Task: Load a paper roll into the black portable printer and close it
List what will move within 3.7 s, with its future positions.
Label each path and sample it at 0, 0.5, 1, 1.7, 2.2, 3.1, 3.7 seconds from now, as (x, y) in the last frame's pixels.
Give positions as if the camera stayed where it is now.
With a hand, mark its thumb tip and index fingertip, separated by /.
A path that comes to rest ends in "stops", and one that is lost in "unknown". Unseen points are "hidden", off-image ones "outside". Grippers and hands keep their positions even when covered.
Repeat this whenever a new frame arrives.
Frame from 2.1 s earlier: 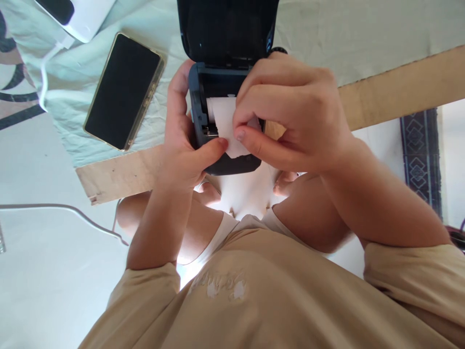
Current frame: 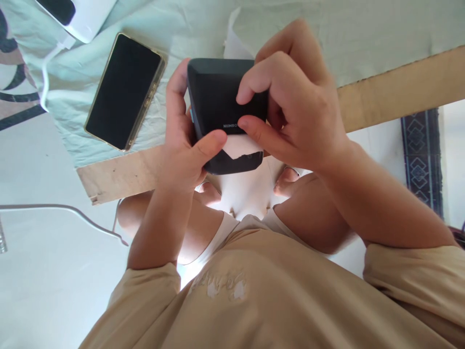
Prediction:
black portable printer: (225, 114) (217, 120) (223, 120) (224, 121) stops
smartphone in clear case: (125, 92) (125, 92) (125, 92) (125, 92) (125, 92) (149, 109) (150, 109)
right hand: (248, 120)/(240, 105) (230, 140)/(230, 56) (234, 145)/(230, 62) (234, 140)/(228, 64) (239, 141)/(235, 59) (238, 137)/(232, 64) (240, 138)/(234, 63)

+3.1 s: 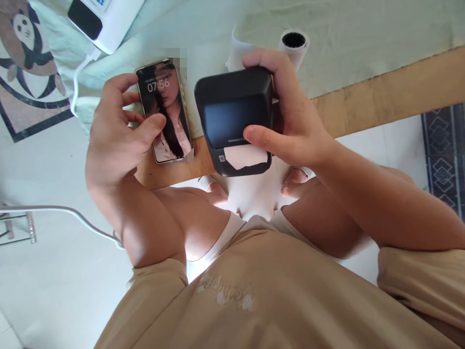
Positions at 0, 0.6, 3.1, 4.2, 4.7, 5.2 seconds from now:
black portable printer: (235, 120) (236, 119) (236, 120) (236, 120) (236, 119) (219, 104)
smartphone in clear case: (164, 111) (165, 110) (170, 110) (171, 104) (162, 100) (162, 100)
left hand: (176, 124)/(140, 77) (181, 145)/(138, 77) (179, 134)/(122, 61) (188, 148)/(142, 69) (175, 104)/(145, 49) (156, 100)/(197, 85)
right hand: (247, 136)/(241, 66) (248, 136)/(243, 65) (248, 138)/(242, 67) (248, 139)/(244, 65) (250, 139)/(243, 64) (242, 141)/(239, 33)

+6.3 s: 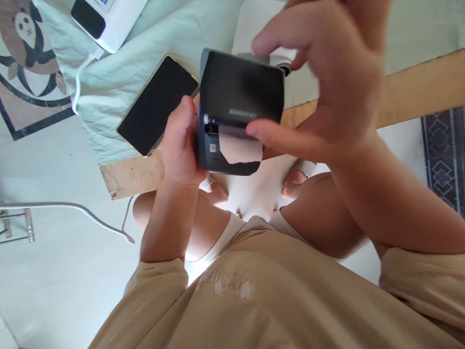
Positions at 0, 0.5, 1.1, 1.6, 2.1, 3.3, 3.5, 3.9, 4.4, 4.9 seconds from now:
black portable printer: (236, 113) (238, 107) (237, 96) (228, 96) (230, 95) (230, 98) (231, 97) (230, 100) (235, 101) (234, 113)
white paper roll with narrow core: (240, 143) (242, 113) (249, 120) outside hidden (366, 14) stops
white paper roll with wide black core: (282, 64) (282, 64) (282, 64) (282, 64) (282, 64) (307, 76) (300, 71) (298, 61) (317, 39) (239, 84)
left hand: (190, 93)/(219, 92) (216, 101)/(237, 99) (198, 101)/(223, 109) (190, 97)/(213, 97) (187, 97)/(217, 96) (196, 96)/(221, 93) (193, 96)/(219, 92) (198, 97)/(222, 91) (197, 105)/(219, 92) (204, 105)/(221, 104)

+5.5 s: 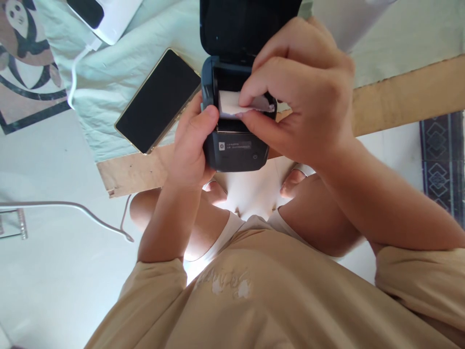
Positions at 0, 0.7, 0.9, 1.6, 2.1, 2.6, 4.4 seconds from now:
black portable printer: (235, 105) (240, 95) (240, 96) (243, 99) (242, 110) (243, 113) (248, 96)
white paper roll with wide black core: (238, 104) (244, 115) (243, 116) (245, 124) hidden hidden (247, 110)
left hand: (210, 99)/(231, 100) (242, 132)/(222, 78) (235, 125)/(223, 79) (233, 139)/(220, 81) (235, 143)/(223, 79) (230, 118)/(230, 85) (211, 88)/(235, 83)
right hand: (246, 103)/(243, 106) (253, 132)/(257, 116) (254, 132)/(259, 106) (278, 113)/(270, 84) (264, 127)/(258, 91) (258, 136)/(250, 66) unknown

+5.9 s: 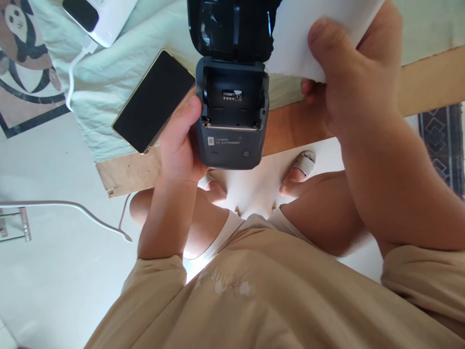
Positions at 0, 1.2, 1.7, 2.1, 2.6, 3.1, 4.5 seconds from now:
white paper roll with narrow core: hidden (348, 12) (356, 10) (370, 15) (386, 20) (370, 20) hidden
white paper roll with wide black core: (320, 41) (308, 63) stops
left hand: (195, 88)/(220, 86) (197, 93)/(219, 90) (198, 97)/(222, 85) (200, 94)/(224, 83) (200, 91)/(225, 81) (202, 93)/(222, 83) (205, 93)/(226, 88)
right hand: (307, 34)/(324, 24) (357, 30)/outside (348, 30)/outside unknown

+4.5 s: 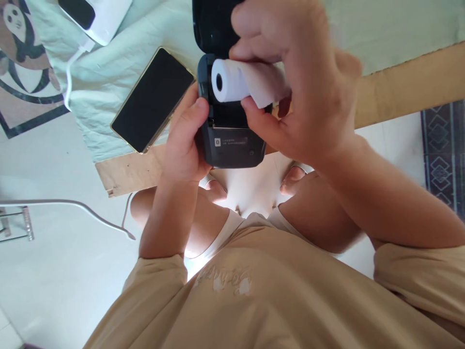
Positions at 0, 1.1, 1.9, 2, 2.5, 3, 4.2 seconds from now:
black portable printer: (232, 105) (231, 97) (233, 97) (233, 97) (239, 92) (236, 108) (239, 114)
white paper roll with narrow core: hidden (235, 112) (238, 116) (238, 116) (240, 120) (238, 143) hidden
left hand: (203, 90)/(225, 85) (228, 118)/(222, 86) (231, 124)/(217, 75) (232, 127)/(215, 72) (232, 141)/(216, 78) (233, 142)/(220, 83) unknown

